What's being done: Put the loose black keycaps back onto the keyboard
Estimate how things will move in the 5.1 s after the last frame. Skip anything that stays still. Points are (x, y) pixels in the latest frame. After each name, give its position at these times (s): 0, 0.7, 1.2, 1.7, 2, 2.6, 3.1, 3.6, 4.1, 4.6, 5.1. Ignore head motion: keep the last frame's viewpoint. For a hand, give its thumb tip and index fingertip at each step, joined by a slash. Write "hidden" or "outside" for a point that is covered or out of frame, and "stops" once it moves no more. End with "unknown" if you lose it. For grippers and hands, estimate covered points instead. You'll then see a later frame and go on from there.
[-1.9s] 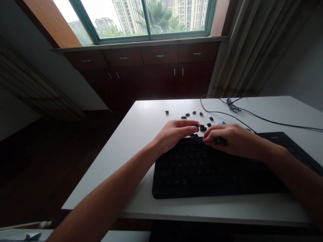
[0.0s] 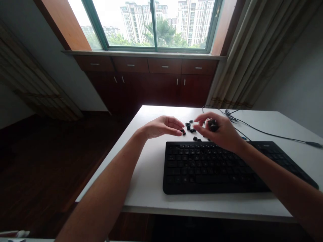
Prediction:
black-handled metal tool: (212, 125) (192, 143) (190, 145) (190, 145) (189, 144) (189, 144) (195, 133) (183, 126) (209, 116) (197, 124) (201, 122)
left hand: (180, 135)/(184, 127) (171, 112)/(175, 117) (166, 111)/(168, 115) (170, 122)/(169, 123) (170, 122)/(170, 124) (170, 123)/(170, 124) (170, 123)/(170, 124) (169, 123)/(169, 124) (181, 129)/(181, 126) (186, 134)/(186, 129) (186, 130)/(186, 128)
right hand: (196, 128)/(198, 123) (180, 145)/(176, 141) (183, 148)/(178, 148) (182, 148)/(177, 148) (182, 147)/(177, 147) (181, 147)/(176, 147) (176, 135)/(185, 143) (166, 121)/(182, 136) (197, 118)/(200, 120) (192, 127)/(187, 125) (194, 126)/(195, 125)

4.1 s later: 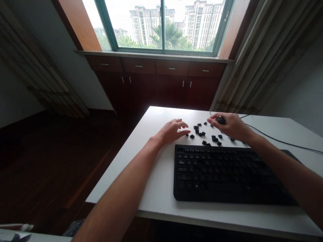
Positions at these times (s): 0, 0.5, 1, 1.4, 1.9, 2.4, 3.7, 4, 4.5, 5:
black-handled metal tool: (221, 120) (206, 128) (210, 126) (233, 139) (236, 143) (237, 143) (233, 146) (246, 150) outside outside
black keycap: hidden hidden (201, 128) (218, 135) (222, 140) (222, 139) (216, 142) (228, 141) (298, 173) (298, 176)
black keycap: (192, 136) (192, 135) (192, 131) (203, 128) (206, 129) (208, 132) (201, 127) hidden hidden hidden
left hand: (191, 132)/(189, 129) (195, 138)/(195, 132) (196, 133)/(195, 131) (204, 124)/(206, 127) (205, 126)/(208, 127) (207, 130)/(211, 129) (203, 127)/(202, 124) (213, 139)/(213, 135) (229, 168)/(242, 166) (226, 165)/(237, 163)
right hand: (208, 122)/(210, 123) (201, 130)/(195, 128) (204, 129)/(204, 129) (220, 140)/(215, 131) (222, 145)/(220, 140) (221, 143)/(217, 138) (219, 147)/(214, 140) (234, 149)/(225, 139) (313, 185)/(298, 171) (319, 190)/(303, 180)

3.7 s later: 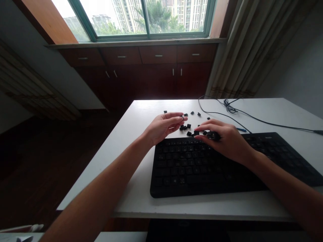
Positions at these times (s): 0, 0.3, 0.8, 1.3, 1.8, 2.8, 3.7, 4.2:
black-handled metal tool: (213, 136) (227, 139) outside outside outside outside (233, 139) (241, 162)
black keycap: (196, 134) (209, 131) (282, 157) (283, 160) (283, 158) hidden hidden hidden
black keycap: (182, 118) hidden hidden hidden hidden (210, 150) (211, 135) (216, 160)
left hand: (182, 118)/(184, 115) (193, 130)/(195, 126) (210, 160)/(221, 157) (207, 157)/(218, 154) (207, 156)/(217, 154) (210, 156)/(216, 150) (208, 134)/(208, 132) (212, 133)/(209, 137)
right hand: (199, 138)/(194, 131) (215, 139)/(206, 129) (296, 167)/(282, 154) (303, 172)/(286, 164) (296, 168)/(289, 164) (322, 130)/outside (214, 141)/(213, 134) (221, 167)/(217, 159)

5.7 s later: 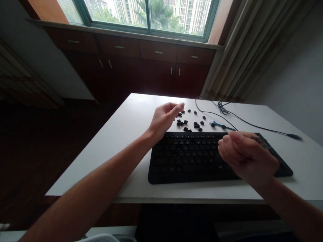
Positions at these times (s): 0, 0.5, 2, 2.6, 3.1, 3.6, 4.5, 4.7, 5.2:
black-handled metal tool: (260, 143) (284, 115) (223, 118) (230, 120) (210, 123) (202, 123) (201, 124) (191, 121) (205, 114)
left hand: (184, 103)/(184, 110) (174, 100)/(174, 106) (181, 124)/(180, 122) (180, 123)/(179, 123) (178, 123)/(179, 122) (178, 123)/(179, 122) (181, 121)/(182, 121) (181, 120)/(181, 120) (193, 124)/(192, 114)
right hand: (240, 131)/(256, 162) (244, 102)/(265, 136) (218, 120)/(214, 117) (221, 125)/(226, 125) (205, 124)/(201, 119) (194, 125)/(193, 121) (194, 126)/(192, 121) (187, 124)/(183, 117) (191, 116)/(190, 116)

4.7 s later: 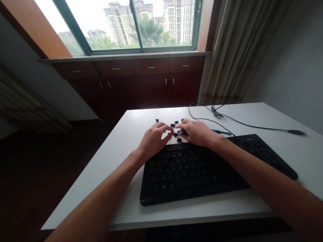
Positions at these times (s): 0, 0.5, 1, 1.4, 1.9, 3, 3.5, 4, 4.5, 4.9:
black-handled metal tool: (184, 132) (192, 125) (195, 128) (199, 129) (286, 164) (277, 167) (271, 163) (278, 164) (278, 151) (278, 138)
black keycap: hidden (177, 127) (178, 128) (186, 126) (258, 154) (256, 156) (254, 154) (257, 155) hidden hidden
left hand: (172, 133)/(173, 131) (181, 136)/(179, 126) (179, 133)/(180, 127) (180, 135)/(182, 127) (184, 142)/(187, 134) (183, 142)/(186, 140) stops
right hand: (179, 135)/(175, 129) (178, 129)/(180, 128) (180, 129)/(180, 125) (187, 130)/(185, 125) (263, 158)/(262, 155) (261, 160)/(260, 155) (259, 158)/(258, 155) (260, 157)/(263, 157) unknown

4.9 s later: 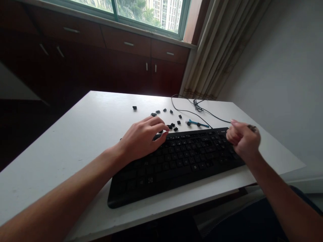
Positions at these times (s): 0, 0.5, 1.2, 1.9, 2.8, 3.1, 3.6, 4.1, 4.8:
black-handled metal tool: (250, 130) (194, 120) (181, 120) (184, 116) (194, 113) (194, 113) (196, 111) (200, 111) (193, 117)
black keycap: hidden hidden (160, 127) (158, 122) (153, 109) (155, 112) (153, 112) (159, 116) (162, 118)
wide black keycap: hidden hidden hidden (169, 118) (176, 110) (177, 110) (181, 105) (178, 112) (172, 117)
left hand: (167, 133)/(169, 132) (159, 125)/(158, 124) (162, 128)/(162, 126) (161, 124)/(163, 122) (150, 108)/(157, 108) (152, 110)/(159, 109) (151, 111)/(156, 108) (157, 116)/(162, 112) (160, 115)/(167, 113)
right hand: (242, 116)/(255, 135) (184, 126)/(184, 125) (174, 129)/(173, 125) (171, 121)/(169, 120) (180, 109)/(172, 107) (181, 108)/(172, 106) (185, 104)/(177, 101) (179, 117)/(180, 109) (174, 123)/(171, 114)

